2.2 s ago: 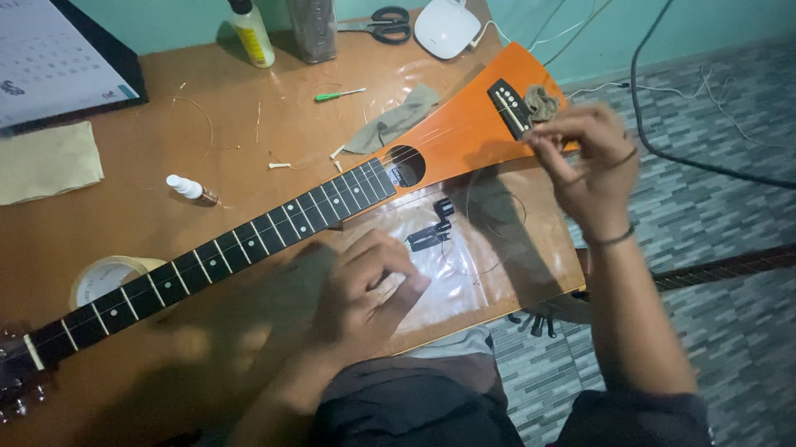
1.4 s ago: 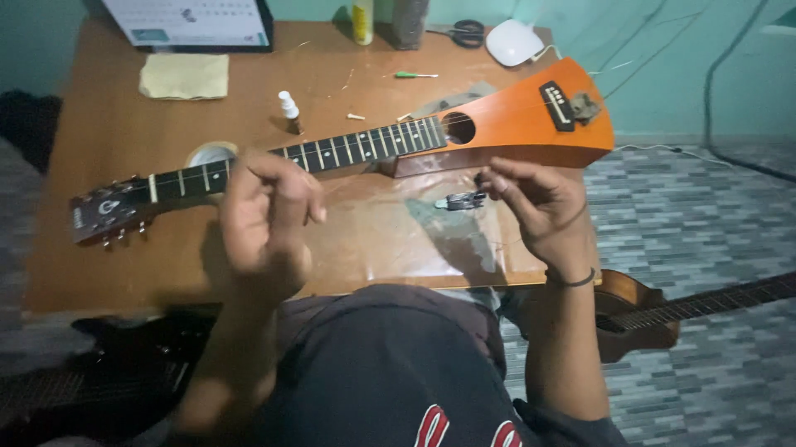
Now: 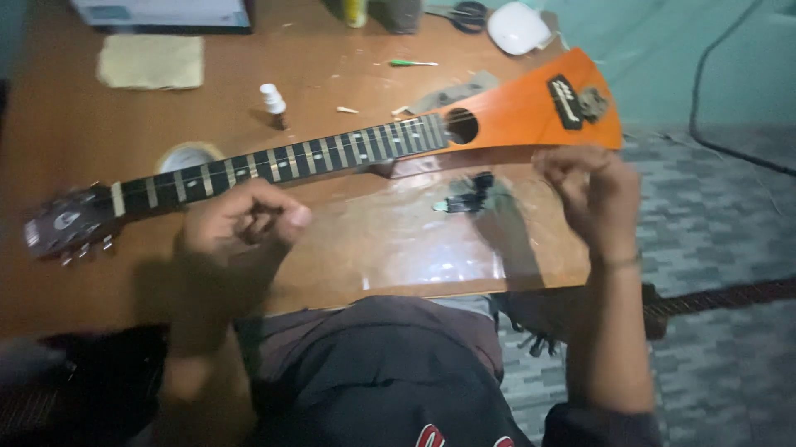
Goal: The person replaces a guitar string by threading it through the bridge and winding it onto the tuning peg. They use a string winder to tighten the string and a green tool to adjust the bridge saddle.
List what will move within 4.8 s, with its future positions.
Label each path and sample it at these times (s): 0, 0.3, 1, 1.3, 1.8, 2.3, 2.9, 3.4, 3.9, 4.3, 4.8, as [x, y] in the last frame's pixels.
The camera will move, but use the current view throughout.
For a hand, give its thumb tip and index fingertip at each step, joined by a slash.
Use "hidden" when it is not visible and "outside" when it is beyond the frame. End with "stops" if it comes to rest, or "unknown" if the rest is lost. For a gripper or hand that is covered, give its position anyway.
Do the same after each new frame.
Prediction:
thin metal guitar string: [460, 182] [492, 158] [517, 154] [490, 148] [472, 156] [418, 161] [440, 179] [465, 180] [459, 184] [461, 182] [470, 164]
white bridge pin: [399, 110] [399, 110] [399, 110] [399, 110] [399, 110] [393, 117] [519, 116] [591, 95] [571, 98] [571, 102] hidden
left hand: [298, 217]/[301, 219] [427, 194]/[411, 212] [458, 160]/[435, 182] [431, 156]/[430, 191] [394, 190]/[382, 195] [393, 187]/[378, 195] [389, 198]/[375, 204] [398, 184]/[380, 200] [393, 192]/[379, 206] [397, 194]/[379, 208] [362, 204]/[354, 219]
right hand: [542, 161]/[546, 162] [587, 96]/[586, 97] [574, 95]/[582, 98] [572, 108]/[568, 102] [572, 103]/[564, 75] [398, 122]/[389, 125] [513, 132]/[520, 107] [589, 91]/[599, 91] [573, 99]/[582, 93] [576, 99]/[592, 89] [476, 123]/[486, 124]

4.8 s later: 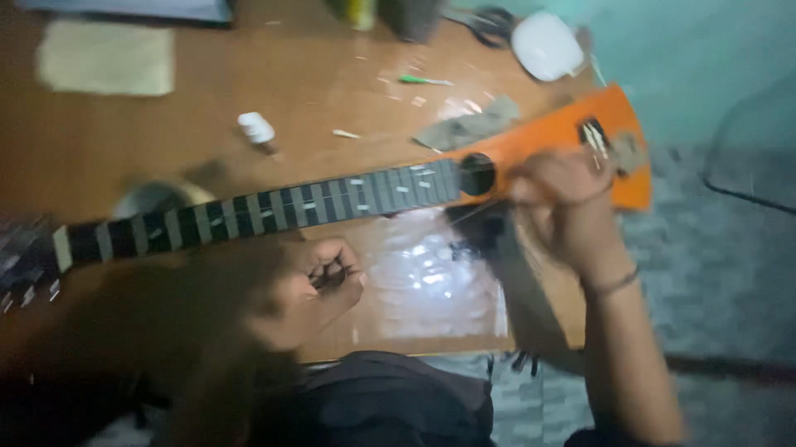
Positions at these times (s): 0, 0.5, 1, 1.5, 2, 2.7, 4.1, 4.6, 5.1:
thin metal guitar string: [491, 236] [88, 317] outside outside [142, 290] [439, 298] [464, 289] [430, 287] [533, 255]
small green-handled tool: [423, 81] [423, 81] [423, 81] [423, 81] [423, 81] [423, 81] [423, 82] [408, 85] [632, 183]
left hand: [361, 276]/[351, 291] outside outside outside outside [416, 244]/[418, 249] [403, 266]/[390, 275] [389, 279]/[385, 284] [473, 267]/[468, 232]
right hand: [501, 182]/[511, 179] [159, 327]/[191, 320] outside [15, 267]/[9, 267] [244, 262]/[242, 252] [411, 373]/[379, 357] [446, 84]/[437, 78] [416, 87]/[396, 70] [630, 193]/[645, 194]

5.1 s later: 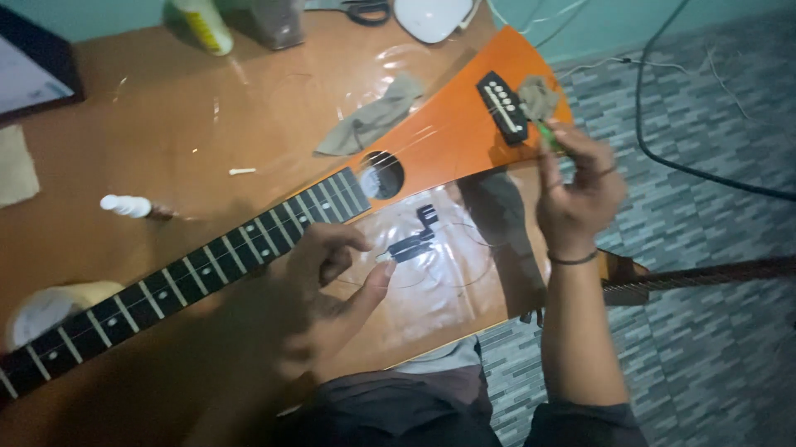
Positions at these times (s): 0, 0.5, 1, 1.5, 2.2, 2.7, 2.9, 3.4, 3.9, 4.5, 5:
thin metal guitar string: [442, 255] [474, 212] [489, 200] [488, 200] [482, 201] [467, 222] hidden hidden hidden hidden hidden
white bridge pin: [511, 108] [511, 108] [511, 108] [511, 108] [511, 108] [506, 101] [516, 98] hidden hidden hidden [295, 92]
small green-handled tool: [545, 132] [505, 134] [505, 131] [497, 131] [490, 125] [461, 147] [453, 155] [290, 195] [251, 223] [262, 110] [272, 136]
left hand: [388, 283]/[362, 255] [471, 175]/[470, 160] [490, 132]/[497, 125] [495, 131]/[492, 125] [487, 133]/[469, 149] [454, 148]/[446, 159] [459, 151]/[443, 158] [299, 206]/[295, 225] [257, 237]/[268, 252] [246, 287]/[242, 274] [243, 294]/[221, 282]
right hand: [545, 144]/[558, 141] [494, 152]/[504, 146] [496, 142]/[499, 142] [509, 131]/[503, 113] [519, 115]/[515, 99] [507, 103]/[509, 94] [530, 84]/[531, 81] [340, 91]/[334, 84] [231, 144]/[257, 170] [270, 76]/[289, 90] [325, 91]/[323, 79]

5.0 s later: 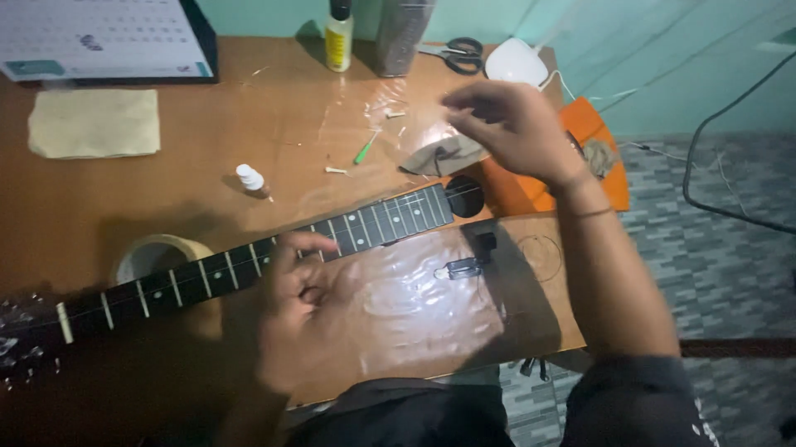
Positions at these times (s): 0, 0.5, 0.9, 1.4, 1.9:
thin metal guitar string: hidden [443, 257] [456, 262] [467, 253] [479, 250]
left hand: [354, 269]/[334, 255] [351, 264]/[331, 254] [388, 267]/[361, 260] [408, 287]/[388, 268] [419, 288]/[405, 268]
right hand: [446, 116]/[443, 106] [585, 182]/[570, 159] [585, 163]/[581, 162] [587, 164]/[582, 160] [575, 171]/[581, 170]

